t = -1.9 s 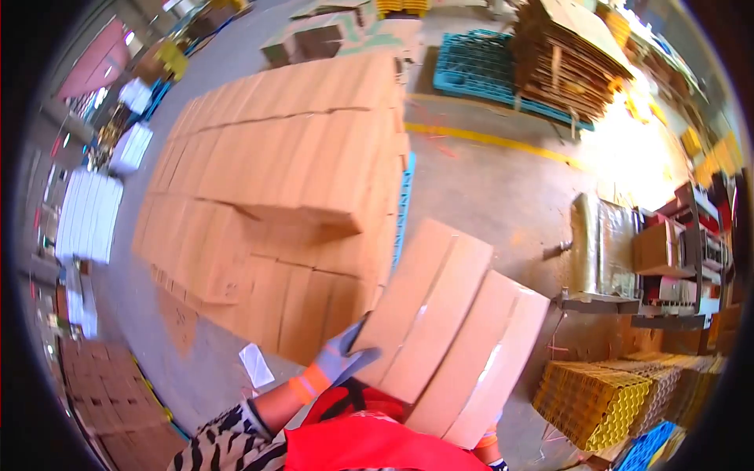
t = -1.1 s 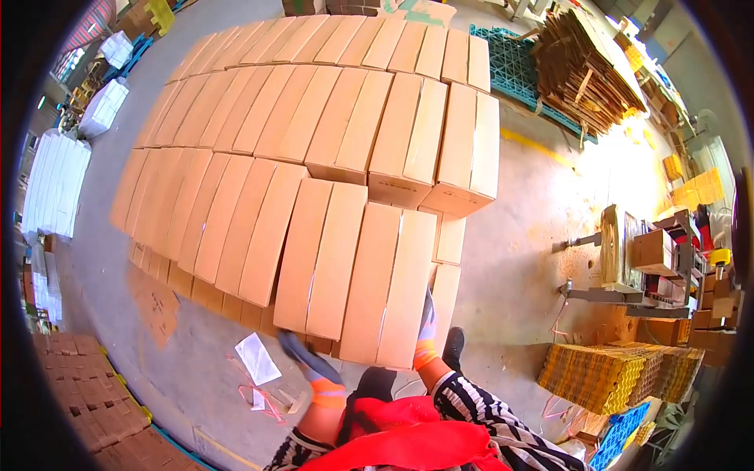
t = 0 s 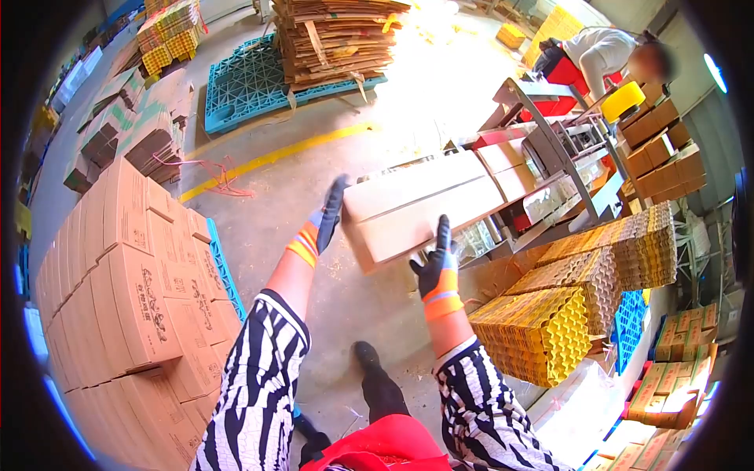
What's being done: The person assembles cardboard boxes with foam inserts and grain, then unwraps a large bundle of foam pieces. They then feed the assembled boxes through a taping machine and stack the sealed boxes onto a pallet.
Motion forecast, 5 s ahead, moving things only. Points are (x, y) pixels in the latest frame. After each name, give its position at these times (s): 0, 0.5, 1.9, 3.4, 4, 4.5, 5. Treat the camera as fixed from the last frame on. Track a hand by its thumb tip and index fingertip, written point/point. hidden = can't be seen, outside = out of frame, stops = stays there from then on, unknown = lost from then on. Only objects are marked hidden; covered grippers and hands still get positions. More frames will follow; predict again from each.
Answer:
sealed brown cardboard box: (418, 206) (277, 390) (175, 413) stops
sealed brown cardboard box: (507, 168) (507, 168) (507, 168) (356, 270) (327, 243) stops
sealed brown cardboard box: hidden hidden hidden (490, 188) (380, 155) stops
left hand: (334, 194)/(336, 187) (250, 458)/(237, 438) (277, 439)/(284, 428) (300, 283)/(308, 271) (335, 325)/(341, 314) (297, 249)/(302, 250) (348, 211)/(345, 216)
right hand: (444, 227)/(445, 226) (289, 416)/(291, 388) (410, 334)/(407, 322) (550, 190)/(539, 184) (493, 271)/(485, 264) (535, 231)/(527, 225) (553, 221)/(547, 216)

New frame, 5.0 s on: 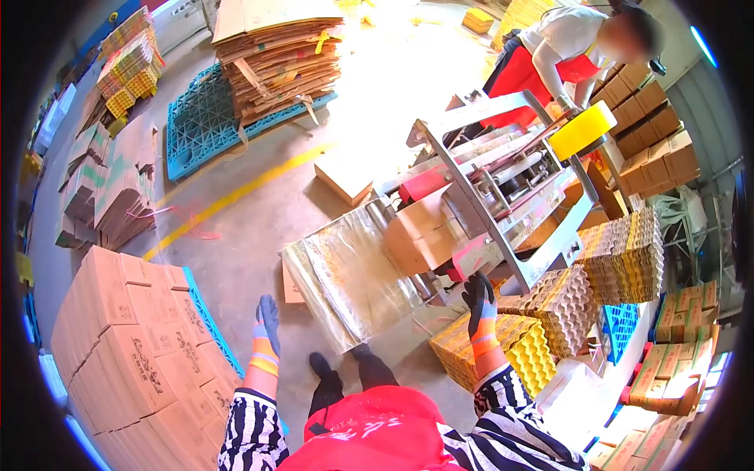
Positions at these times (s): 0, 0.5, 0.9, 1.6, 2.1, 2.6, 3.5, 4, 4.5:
sealed brown cardboard box: (424, 235) (424, 235) (424, 235) (424, 235) (313, 281) (282, 340) outside outside (121, 463)
sealed brown cardboard box: hidden hidden hidden hidden (416, 247) (412, 261) outside outside (134, 464)
left hand: (259, 301)/(267, 295) (269, 307)/(272, 304) (265, 309)/(269, 305) (277, 292)/(281, 292) (245, 324)/(258, 314) unknown
right hand: (482, 282)/(479, 272) (487, 274)/(488, 265) (485, 281)/(484, 272) (486, 267)/(488, 257) (509, 234)/(501, 227) (473, 226)/(462, 221) outside/(177, 464) outside/(164, 467) (152, 464)/(151, 456)

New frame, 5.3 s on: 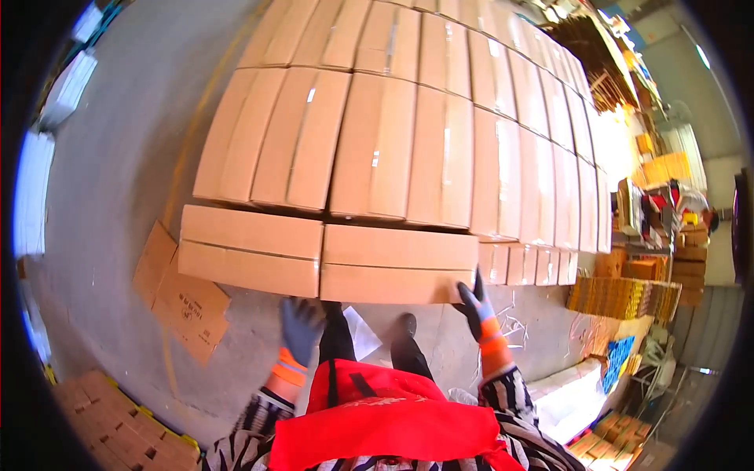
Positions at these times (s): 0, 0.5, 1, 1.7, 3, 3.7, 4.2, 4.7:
sealed brown cardboard box: (398, 265) (450, 278) hidden hidden hidden hidden (442, 349) (442, 349)
sealed brown cardboard box: hidden hidden (655, 220) (655, 220) (642, 213) (651, 221) (658, 316) (615, 357)
sealed brown cardboard box: hidden hidden hidden hidden (642, 222) (659, 221) (662, 280) (608, 322)
left hand: (278, 300)/(292, 293) (360, 311)/(351, 299) (625, 280)/(619, 277) (632, 216)/(620, 217) (627, 208)/(628, 207) (643, 227)/(639, 224) (615, 357)/(609, 348) (507, 407)/(498, 392)
right hand: (464, 285)/(474, 265) (503, 303)/(501, 280) (615, 312)/(608, 307) (621, 317)/(618, 320) (641, 244)/(641, 243) (657, 227)/(654, 224) (664, 274)/(657, 267) (629, 322)/(623, 314)

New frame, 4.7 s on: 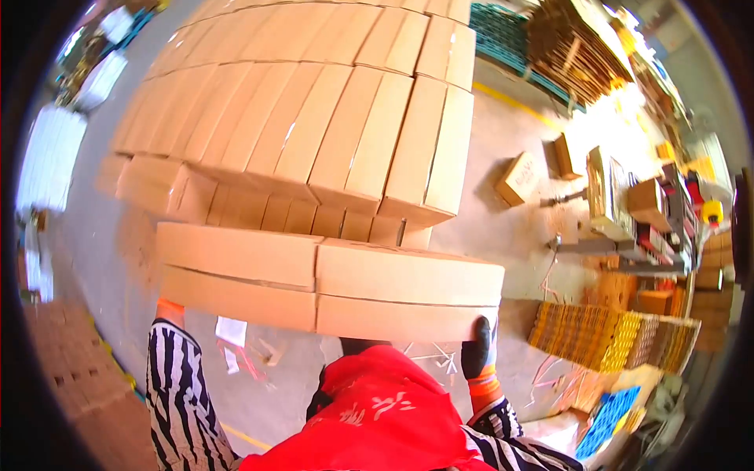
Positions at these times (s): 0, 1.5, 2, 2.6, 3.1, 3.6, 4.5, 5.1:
sealed brown cardboard box: (238, 274) (206, 208) (210, 207) (235, 210) hidden hidden hidden hidden
sealed brown cardboard box: (408, 292) (370, 239) (370, 241) (369, 244) hidden hidden hidden hidden
sealed brown cardboard box: (648, 203) (648, 203) (648, 203) (648, 203) (648, 203) (615, 175) (606, 225) (136, 325)
sealed brown cardboard box: hidden hidden hidden hidden (668, 212) (649, 201) (669, 161) (63, 122)
left hand: (163, 264)/(177, 257) (198, 211)/(206, 194) (197, 224)/(221, 219) (234, 206)/(220, 190) (591, 148)/(573, 159) (572, 151)/(574, 158) (510, 280)/(506, 252) (167, 381)/(172, 355)
right hand: (485, 321)/(483, 302) (447, 281)/(451, 265) (438, 278)/(441, 267) (517, 298)/(510, 286) (645, 251)/(639, 248) (659, 242)/(655, 240) (651, 138)/(637, 126) outside

